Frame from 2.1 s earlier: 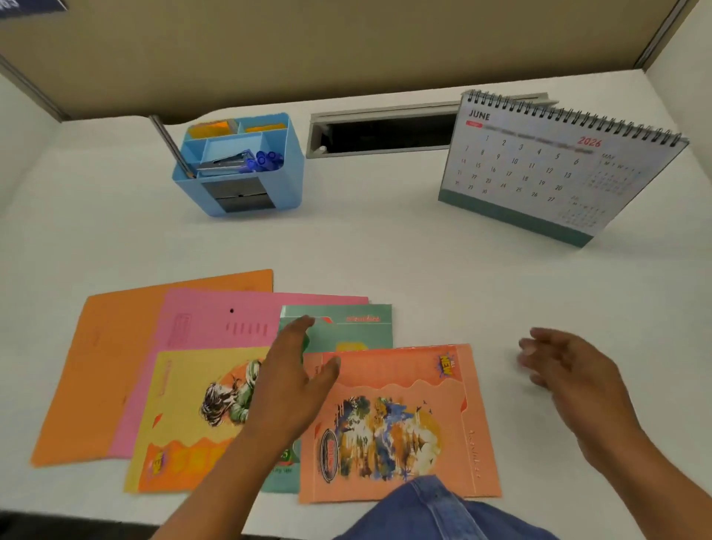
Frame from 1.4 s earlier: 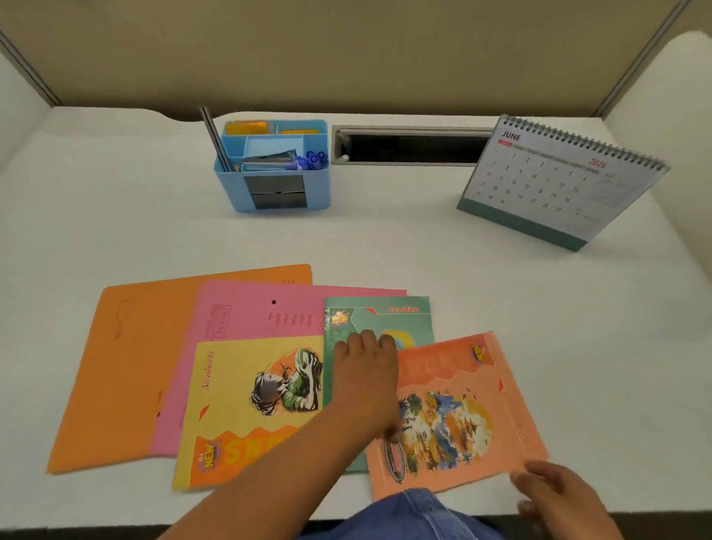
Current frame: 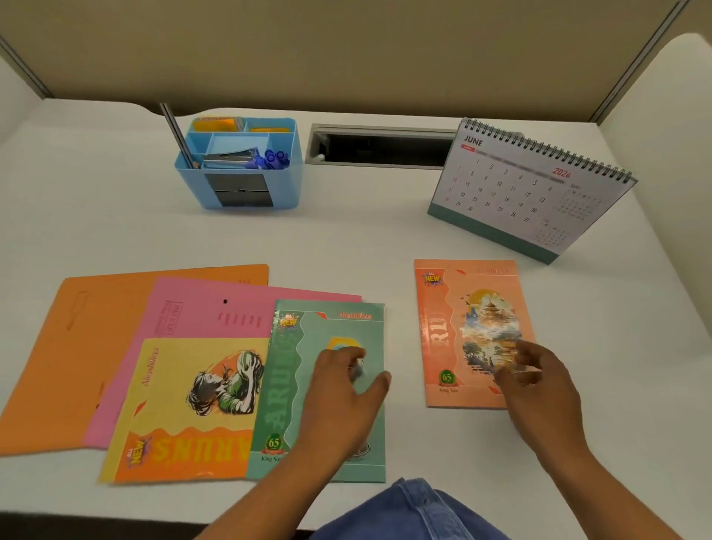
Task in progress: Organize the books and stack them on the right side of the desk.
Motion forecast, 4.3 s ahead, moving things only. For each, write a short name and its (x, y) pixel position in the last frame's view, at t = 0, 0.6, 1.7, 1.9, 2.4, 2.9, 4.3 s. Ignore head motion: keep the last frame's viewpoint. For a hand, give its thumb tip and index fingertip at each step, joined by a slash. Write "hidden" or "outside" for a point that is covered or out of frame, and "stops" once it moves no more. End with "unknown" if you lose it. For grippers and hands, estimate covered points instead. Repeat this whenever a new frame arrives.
green notebook with parrot picture: (311, 379) (316, 390) (477, 331) (477, 332) (483, 329) (483, 329) hidden
yellow notebook with woman picture: (195, 407) (195, 407) (195, 407) (195, 407) (195, 407) (193, 408) (480, 330)
left hand: (388, 367)/(368, 347) (273, 393)/(289, 398) (437, 359)/(431, 347) (439, 352)/(426, 347) (157, 419)/(124, 409) (133, 439)/(141, 426) (442, 332)/(446, 322)
right hand: (495, 368)/(512, 343) (370, 401)/(380, 387) (521, 333)/(521, 318) (519, 333)/(533, 315) (335, 377)/(333, 347) (254, 404)/(262, 360) (516, 338)/(526, 319)

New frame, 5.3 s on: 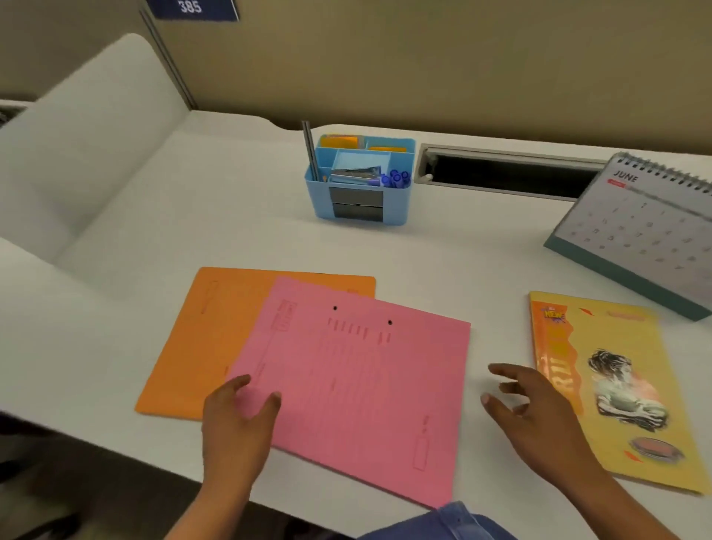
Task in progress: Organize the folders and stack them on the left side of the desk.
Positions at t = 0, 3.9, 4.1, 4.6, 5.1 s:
pink folder: (350, 381) hidden (504, 318) (373, 329) (375, 344)

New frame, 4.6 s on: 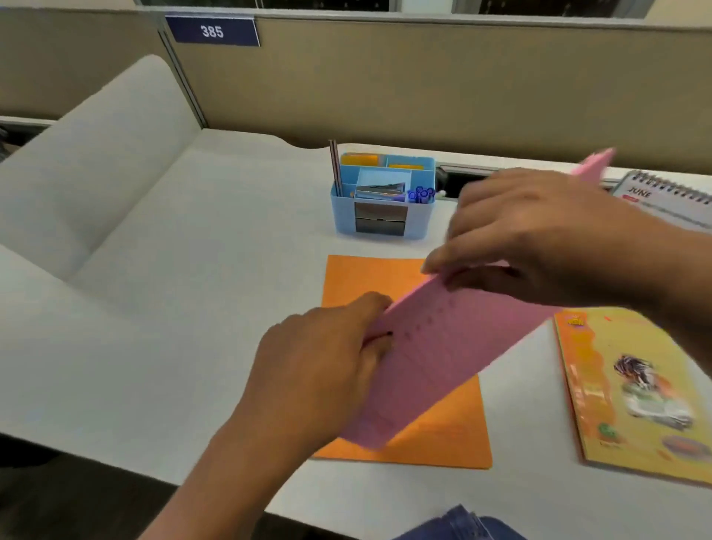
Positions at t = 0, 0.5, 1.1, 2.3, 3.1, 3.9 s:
pink folder: (462, 334) (418, 354) (397, 344) (389, 350) stops
left hand: (397, 328)/(397, 293) (358, 365)/(350, 356) (344, 339)/(321, 329) (329, 357)/(308, 335) (449, 366)/(419, 324) (458, 363)/(442, 324)
right hand: (446, 264)/(421, 254) (489, 349)/(479, 330) (448, 365)/(458, 344) (446, 378)/(467, 342) (514, 356)/(532, 321) (526, 369)/(534, 333)

